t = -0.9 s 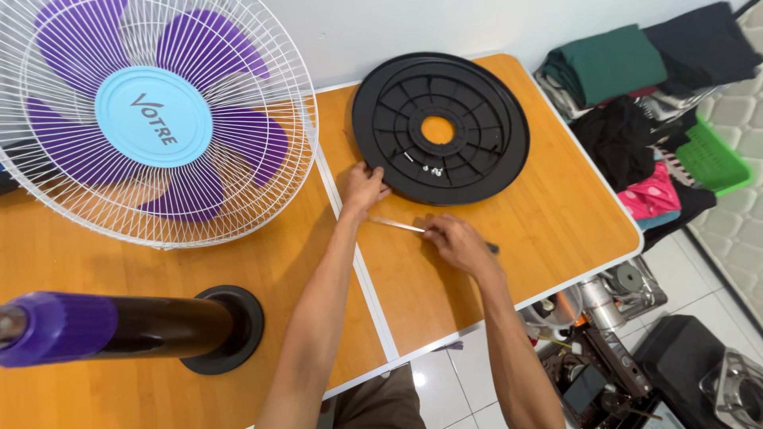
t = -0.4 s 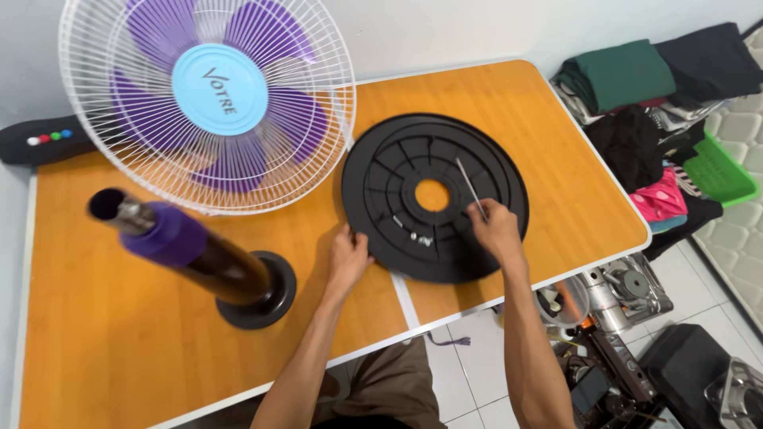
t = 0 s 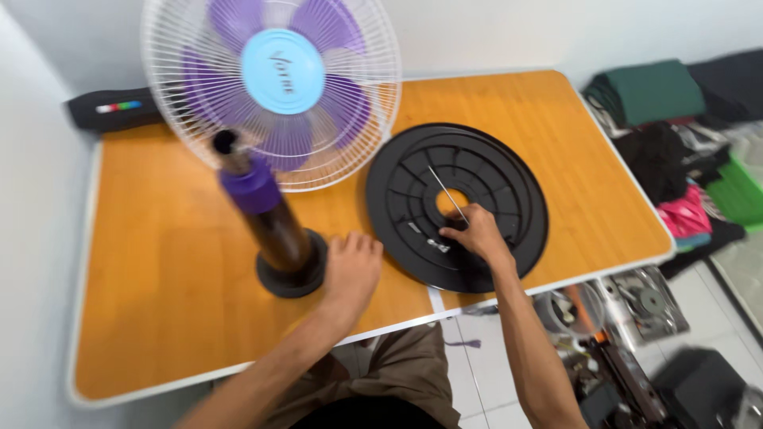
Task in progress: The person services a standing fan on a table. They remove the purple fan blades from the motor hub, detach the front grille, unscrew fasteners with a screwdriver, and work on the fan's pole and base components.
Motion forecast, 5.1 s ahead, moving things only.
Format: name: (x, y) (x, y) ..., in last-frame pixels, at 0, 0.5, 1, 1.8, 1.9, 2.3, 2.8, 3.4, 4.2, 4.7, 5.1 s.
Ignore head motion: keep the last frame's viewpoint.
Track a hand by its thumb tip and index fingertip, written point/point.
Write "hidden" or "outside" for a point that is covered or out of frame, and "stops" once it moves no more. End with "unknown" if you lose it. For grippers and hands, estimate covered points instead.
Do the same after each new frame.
round black fan base: (454, 206) (456, 205) (458, 211) (458, 221) (460, 221) (502, 212) (511, 54) (344, 102) (336, 141) (321, 94) (343, 129)
black fan pole with purple collar: (268, 217) (268, 214) (271, 220) (265, 217) (244, 211) (272, 174) outside hidden hidden hidden hidden
long screwdriver: (460, 212) (456, 212) (454, 215) (451, 229) (453, 227) (493, 213) (509, 61) (361, 118) (375, 168) (389, 123) (403, 65)
left hand: (366, 266)/(362, 244) (293, 259)/(297, 244) (295, 274)/(310, 257) (320, 268)/(322, 241) (336, 259)/(333, 236) (347, 278)/(332, 203) (360, 174)/(314, 97) (315, 227)/(297, 184) (298, 225)/(286, 186) (290, 226)/(282, 188) (302, 228)/(297, 191)
right hand: (442, 232)/(451, 213) (434, 227)/(444, 208) (441, 239)/(449, 218) (440, 248)/(447, 229) (441, 247)/(448, 226) (482, 239)/(491, 220) (503, 112)/(504, 76) (356, 166)/(347, 122) (382, 199)/(363, 164) (380, 144)/(352, 97) (374, 107)/(391, 68)

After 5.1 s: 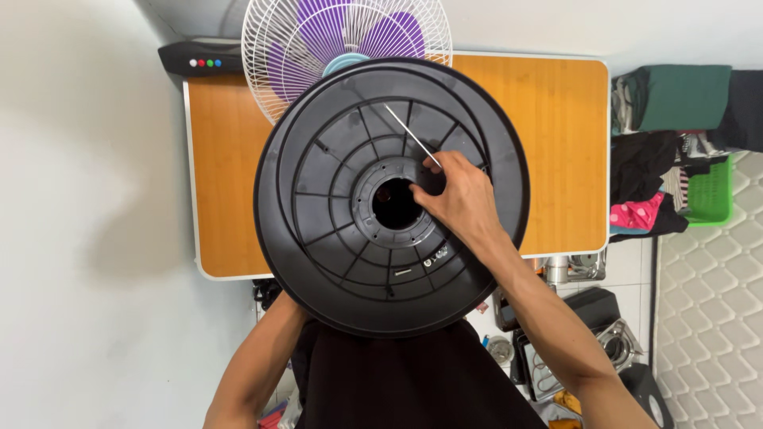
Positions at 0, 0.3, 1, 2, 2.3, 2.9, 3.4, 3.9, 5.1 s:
round black fan base: (392, 199) (392, 199) (392, 197) (390, 192) (392, 191) (394, 190) (395, 188) (389, 183) (386, 193)
long screwdriver: (438, 164) (429, 158) (417, 153) (416, 147) (418, 146) (419, 143) (420, 142) (415, 135) (432, 143)
left hand: (357, 238)/(354, 203) (352, 223)/(350, 189) (353, 217)/(354, 187) (350, 219)/(354, 195) (350, 216)/(355, 194) (354, 221)/(361, 203) (356, 218)/(364, 204) (352, 214)/(362, 202) (383, 170)/(378, 144)
right hand: (413, 189)/(430, 162) (411, 184)/(420, 157) (407, 181)/(408, 153) (403, 174)/(406, 146) (405, 173)/(407, 144) (406, 170)/(408, 143) (408, 169)/(410, 143) (399, 162)/(402, 134) (410, 167)/(424, 134)

